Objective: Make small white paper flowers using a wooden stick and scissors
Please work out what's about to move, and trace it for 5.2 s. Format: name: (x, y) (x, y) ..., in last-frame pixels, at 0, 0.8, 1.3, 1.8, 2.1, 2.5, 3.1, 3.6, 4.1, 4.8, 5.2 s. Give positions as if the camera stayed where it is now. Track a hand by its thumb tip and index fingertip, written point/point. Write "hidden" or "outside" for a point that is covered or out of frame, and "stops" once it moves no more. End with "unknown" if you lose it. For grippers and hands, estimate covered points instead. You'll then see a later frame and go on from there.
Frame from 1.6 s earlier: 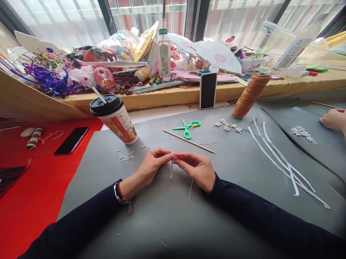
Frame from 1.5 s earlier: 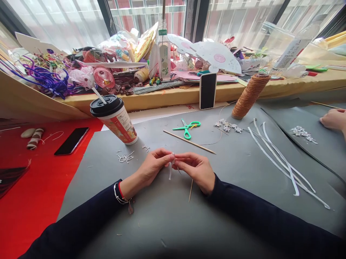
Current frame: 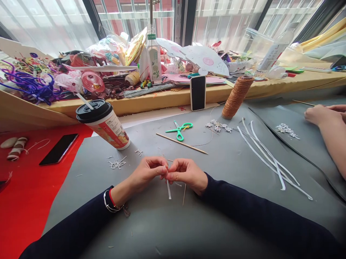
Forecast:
small folded white paper strip: (168, 183) (168, 168) (168, 166) (162, 165) (159, 164) (155, 162) stops
green scissors: (180, 130) (180, 130) (180, 130) (180, 130) (179, 130) (181, 130) (188, 119) (205, 113) (190, 133) (192, 134) (190, 135)
left hand: (168, 168)/(166, 171) (167, 159)/(172, 163) (166, 158)/(170, 166) (157, 156)/(161, 156) (162, 159)/(163, 153) (167, 148)/(168, 146) (184, 126)/(182, 127) (181, 123)/(182, 124) (172, 120)/(178, 113) (185, 130)/(190, 127) (181, 122)/(183, 130)
right hand: (168, 177)/(172, 173) (166, 169)/(164, 176) (167, 166)/(164, 174) (178, 146)/(174, 145) (182, 133)/(185, 125) (186, 133)/(189, 129) (192, 121)/(190, 126) (198, 116)/(194, 120) (191, 141)/(185, 145) (201, 143)/(183, 147) (194, 145)/(182, 147)

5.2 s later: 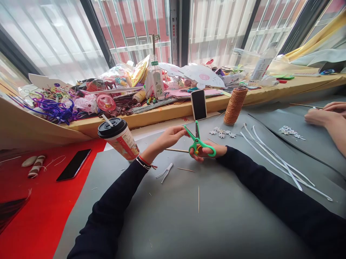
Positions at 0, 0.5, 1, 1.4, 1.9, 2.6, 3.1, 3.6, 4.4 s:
green scissors: (198, 142) (196, 140) (197, 139) (197, 138) (194, 137) (195, 123) (189, 116) (198, 160) (193, 156)
left hand: (189, 131)/(191, 138) (195, 139)/(188, 140) (190, 139)/(187, 143) (191, 136)/(193, 141) (188, 137)/(188, 143) (177, 129)/(179, 131) (165, 127)/(168, 127) (164, 151)/(167, 151) (174, 170)/(174, 165)
right hand: (203, 151)/(191, 154) (199, 149)/(190, 152) (203, 144)/(194, 151) (206, 139)/(193, 151) (198, 140)/(193, 148) (188, 131)/(192, 130) (189, 126)/(193, 115) (203, 161)/(201, 156) (181, 157)/(177, 159)

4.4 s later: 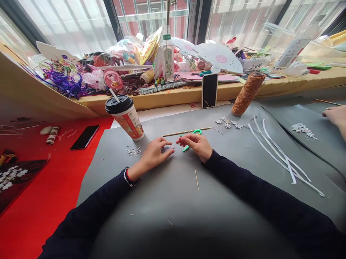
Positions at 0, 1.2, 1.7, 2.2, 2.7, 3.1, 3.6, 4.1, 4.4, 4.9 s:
left hand: (174, 150)/(175, 147) (175, 149)/(171, 146) (177, 148)/(175, 145) (175, 145)/(175, 144) (173, 140)/(172, 139) (172, 140)/(169, 138) (172, 141)/(170, 137) (171, 143)/(171, 140) (172, 143)/(171, 142) (172, 145)/(172, 143)
right hand: (182, 139)/(179, 141) (177, 146)/(175, 148) (178, 146)/(175, 147) (178, 144)/(177, 146) (176, 142)/(177, 141) (174, 142)/(172, 140) stops

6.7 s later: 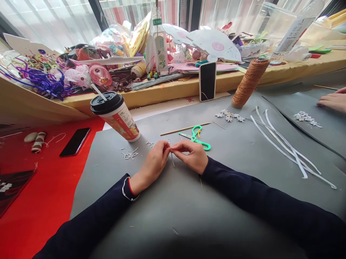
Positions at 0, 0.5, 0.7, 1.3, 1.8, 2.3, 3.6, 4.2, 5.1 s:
small folded white paper strip: (172, 155) (170, 154) (171, 154) (169, 151) (172, 152) (176, 154) (170, 147) stops
left hand: (169, 149)/(170, 149) (170, 148)/(173, 149) (170, 146)/(173, 147) (168, 145)/(169, 147) (170, 146)/(169, 145) (173, 150)/(171, 149) (167, 142)/(168, 145) (167, 144)/(166, 146) (166, 144)/(164, 145)
right hand: (173, 151)/(172, 150) (175, 151)/(169, 150) (175, 152)/(169, 151) (175, 153)/(168, 154) (175, 149)/(172, 147) (175, 148)/(174, 146) (177, 142)/(180, 143) stops

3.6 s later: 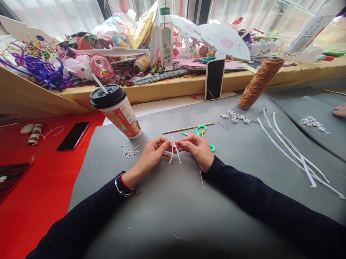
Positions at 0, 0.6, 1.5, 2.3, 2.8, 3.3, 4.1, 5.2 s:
left hand: (171, 141)/(171, 145) (171, 144)/(169, 146) (170, 144)/(168, 144) (169, 142)/(168, 146) (168, 140)/(170, 142) (171, 144)/(172, 144) (177, 150)/(178, 149) (176, 148)/(175, 149)
right hand: (181, 142)/(184, 144) (180, 143)/(185, 145) (179, 143)/(184, 145) (181, 140)/(184, 143) (181, 139)/(184, 142) (180, 140)/(181, 141) (181, 147)/(180, 142) (177, 152)/(178, 146)

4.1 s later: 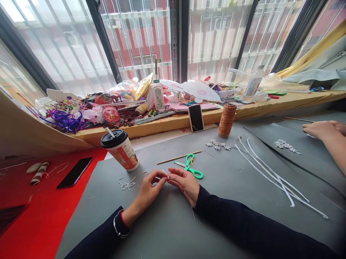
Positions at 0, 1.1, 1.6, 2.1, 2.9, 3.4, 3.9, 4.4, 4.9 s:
right hand: (170, 175)/(170, 171) (167, 180)/(169, 175) (166, 182)/(171, 175) (167, 179)/(171, 172) (166, 180)/(166, 178) (168, 176)/(167, 176) (169, 177)/(171, 177) (169, 178)/(166, 178) (168, 179)/(165, 178)

